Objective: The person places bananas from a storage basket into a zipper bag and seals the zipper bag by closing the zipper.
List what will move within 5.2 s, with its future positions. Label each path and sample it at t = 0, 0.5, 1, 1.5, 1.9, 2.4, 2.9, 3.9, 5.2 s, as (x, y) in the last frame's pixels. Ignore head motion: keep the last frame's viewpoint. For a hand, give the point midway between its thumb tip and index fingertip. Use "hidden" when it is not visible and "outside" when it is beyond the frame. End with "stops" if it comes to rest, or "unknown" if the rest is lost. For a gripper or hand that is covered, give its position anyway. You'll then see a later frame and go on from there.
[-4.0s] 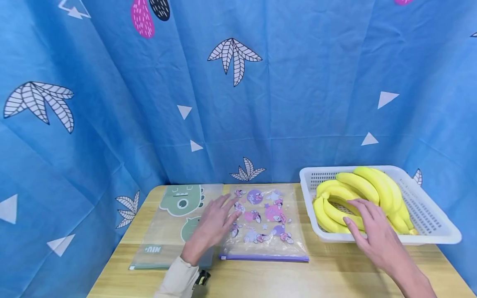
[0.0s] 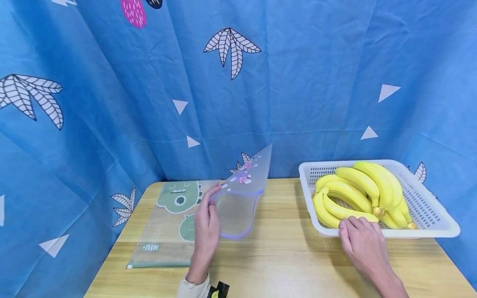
clear zipper bag with purple zip and pink cartoon print: (242, 192) (241, 191) (246, 193) (254, 197) (259, 202) (261, 206) (265, 210) (258, 208) (256, 207)
left hand: (213, 194) (215, 193) (222, 191) (232, 193) (229, 185) (241, 191) (251, 198) (244, 195) (247, 197)
right hand: (342, 229) (339, 229) (288, 220) (272, 220) (291, 227) (281, 224) (283, 231) (289, 224) (386, 186)

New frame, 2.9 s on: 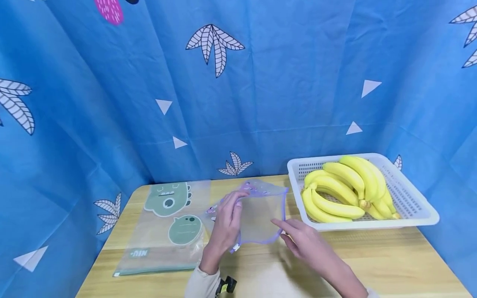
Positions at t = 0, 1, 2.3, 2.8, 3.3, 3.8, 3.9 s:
clear zipper bag with purple zip and pink cartoon print: (255, 210) (249, 208) (246, 208) (247, 207) (243, 205) (242, 199) (242, 198)
bunch of yellow bananas: (359, 175) (359, 175) (357, 174) (348, 174) (299, 192) (265, 213) (260, 216)
left hand: (241, 199) (234, 196) (237, 198) (233, 195) (230, 190) (224, 187) (224, 187)
right hand: (274, 230) (280, 223) (372, 180) (378, 183) (326, 201) (274, 217) (269, 220)

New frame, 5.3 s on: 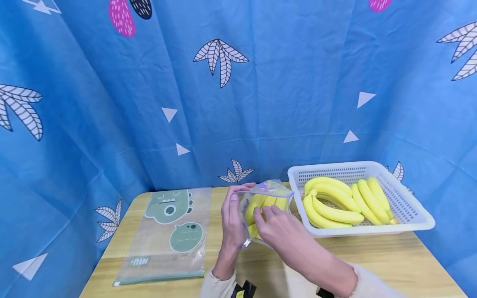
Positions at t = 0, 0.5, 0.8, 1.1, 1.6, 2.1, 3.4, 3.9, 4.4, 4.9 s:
clear zipper bag with purple zip and pink cartoon print: (261, 204) (258, 207) (258, 210) (256, 210) (259, 216) (262, 218) (261, 225) stops
bunch of yellow bananas: (259, 212) (255, 214) (251, 216) (248, 216) (254, 217) (255, 217) (258, 220) stops
bunch of yellow bananas: (329, 214) (329, 214) (329, 214) (329, 214) (329, 214) (329, 214) (326, 209) (330, 213) (339, 197) (346, 201)
right hand: (263, 215) (262, 217) (257, 221) (255, 220) (269, 216) (321, 183) (321, 191) (332, 201) (358, 190) (380, 196)

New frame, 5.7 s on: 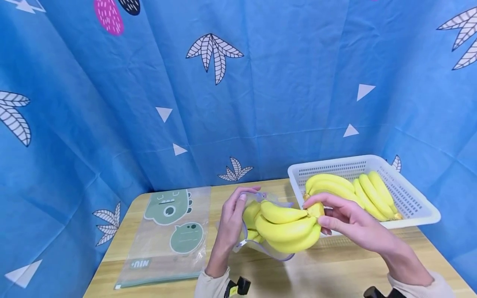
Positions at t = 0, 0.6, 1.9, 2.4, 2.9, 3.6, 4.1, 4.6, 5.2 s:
clear zipper bag with purple zip and pink cartoon print: (257, 220) (260, 218) (261, 217) (263, 216) (257, 213) (252, 210) stops
bunch of yellow bananas: (288, 227) (290, 228) (268, 222) (268, 223) (257, 214) (248, 205) (246, 204) stops
left hand: (248, 194) (251, 194) (263, 199) (259, 209) (221, 231) (220, 239) (221, 245) (219, 250) (217, 251)
right hand: (311, 214) (306, 220) (267, 227) (267, 228) (258, 231) (249, 233) (246, 230) (246, 245) (228, 260)

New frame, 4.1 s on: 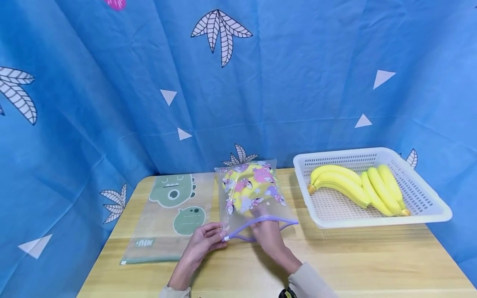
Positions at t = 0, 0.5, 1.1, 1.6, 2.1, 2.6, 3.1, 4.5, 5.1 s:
bunch of yellow bananas: (249, 193) (247, 194) (247, 194) (247, 194) (249, 200) (251, 202) (251, 201) (245, 202) (244, 204)
left hand: (222, 231) (220, 236) (218, 237) (220, 238) (221, 239) (221, 238) (222, 239) (210, 233) (208, 234)
right hand: (247, 219) (247, 233) (228, 246) (226, 241) (228, 241) (228, 239) (227, 238) (262, 232) (279, 232)

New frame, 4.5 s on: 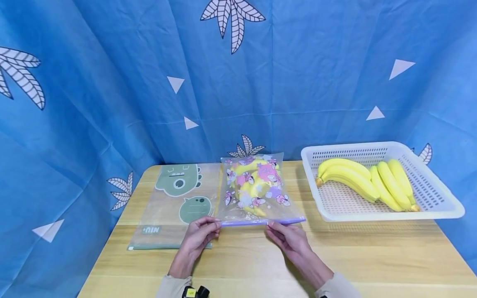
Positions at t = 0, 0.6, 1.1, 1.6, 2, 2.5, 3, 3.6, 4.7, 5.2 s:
clear zipper bag with green dinosaur print: (176, 204) (176, 204) (176, 204) (176, 204) (176, 204) (176, 204) (174, 205) (174, 204) (179, 201) (184, 197)
left hand: (216, 224) (214, 224) (213, 224) (213, 225) (208, 223) (187, 242) (176, 237) (170, 224) (173, 220) (169, 217)
right hand: (268, 224) (285, 225) (299, 224) (299, 226) (298, 227) (301, 228) (331, 211) (338, 217) stops

